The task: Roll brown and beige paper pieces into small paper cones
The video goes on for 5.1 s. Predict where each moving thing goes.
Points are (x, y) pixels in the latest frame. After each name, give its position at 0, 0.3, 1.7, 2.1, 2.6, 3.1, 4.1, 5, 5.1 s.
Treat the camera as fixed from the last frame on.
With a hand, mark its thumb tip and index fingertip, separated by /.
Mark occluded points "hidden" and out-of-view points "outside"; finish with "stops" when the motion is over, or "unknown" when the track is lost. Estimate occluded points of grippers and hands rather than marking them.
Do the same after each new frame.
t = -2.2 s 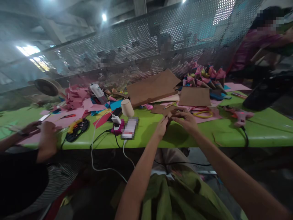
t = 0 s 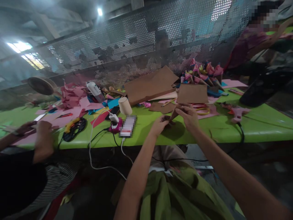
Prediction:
left hand: (172, 121)/(172, 119) (172, 123)/(175, 117) (171, 117)/(172, 121) (172, 119)/(173, 121) (175, 115)/(175, 116) (171, 115)/(173, 113) (170, 116)/(172, 117) (168, 115)/(169, 120) (168, 116)/(168, 120)

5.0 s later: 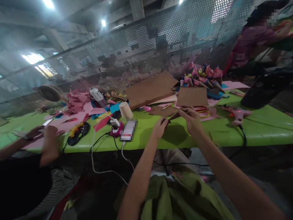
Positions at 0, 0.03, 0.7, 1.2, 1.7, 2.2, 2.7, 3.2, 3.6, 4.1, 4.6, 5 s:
left hand: (168, 119)/(168, 124) (168, 119)/(168, 124) (170, 122)/(172, 124) (169, 121)/(173, 124) (171, 124)/(175, 126) (170, 123)/(174, 125) (171, 127)/(175, 127) (173, 125)/(174, 126) (173, 122)/(175, 123) (177, 120)/(178, 116) (176, 119)/(176, 114) (175, 119)/(175, 115)
right hand: (179, 111)/(179, 113) (179, 111)/(179, 113) (178, 111)/(178, 114) (179, 110)/(179, 113) (179, 110)/(180, 113) (178, 111)/(179, 115) (179, 111)/(179, 115) (179, 110)/(180, 114) (177, 112)/(178, 116) (171, 117)/(173, 118) stops

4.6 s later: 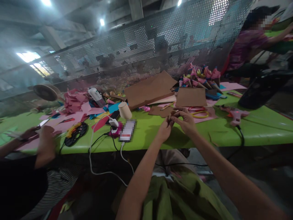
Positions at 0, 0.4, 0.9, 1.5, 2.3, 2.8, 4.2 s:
left hand: (175, 119)/(176, 114) (175, 119)/(175, 115) (173, 120)/(174, 116) (173, 121)/(174, 117) (166, 122)/(168, 125) (166, 122)/(168, 125) (166, 127)/(169, 128)
right hand: (170, 117)/(172, 119) (170, 117)/(172, 117) (170, 117)/(172, 119) (170, 119)/(171, 119) (178, 112)/(179, 113) (178, 112)/(180, 113) unknown

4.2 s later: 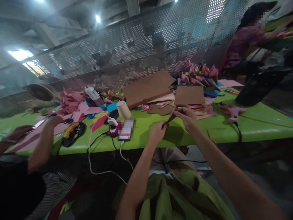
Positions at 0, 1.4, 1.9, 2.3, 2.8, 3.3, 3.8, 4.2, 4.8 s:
brown paper cone: (172, 117) (169, 119) (167, 123) (168, 114) (166, 118) (163, 120) (161, 118) (157, 115) (156, 114)
left hand: (165, 125)/(168, 126) (165, 117)/(167, 114) (168, 119)/(167, 119) (162, 112)/(161, 114) (160, 117)/(160, 122) (166, 123)/(159, 115) (163, 121)/(160, 115) (161, 116)/(158, 115) (157, 115)/(155, 115)

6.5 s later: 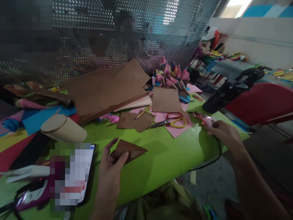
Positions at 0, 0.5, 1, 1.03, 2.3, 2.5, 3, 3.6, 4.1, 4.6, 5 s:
brown paper cone: (129, 151) (133, 152) (136, 152) stops
pink hot glue gun: (207, 121) (196, 124) (179, 129) (177, 129) (168, 136) (165, 136) (167, 135) (168, 138) (169, 138) stops
left hand: (129, 151)/(116, 140) (132, 155)/(122, 141) (134, 156)/(128, 142) (134, 157)/(128, 142) (135, 160)/(133, 148) stops

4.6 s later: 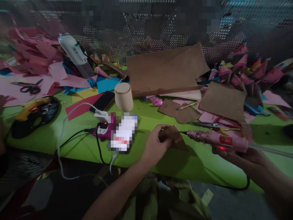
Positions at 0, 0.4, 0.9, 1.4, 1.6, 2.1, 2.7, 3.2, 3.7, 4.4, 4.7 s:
pink hot glue gun: (219, 140) (219, 140) (218, 139) (220, 143) (220, 144) (218, 142) (220, 146) (220, 145) (221, 145) (224, 149) (226, 152)
right hand: (214, 152)/(211, 149) (214, 152)/(211, 149) (213, 153)/(209, 150) (214, 156)/(209, 151) (214, 155)/(207, 149) (212, 154)/(206, 149) (214, 156)/(205, 148) (216, 157)/(206, 151) (215, 157)/(204, 145) (219, 159)/(206, 149) (220, 161)/(208, 153)

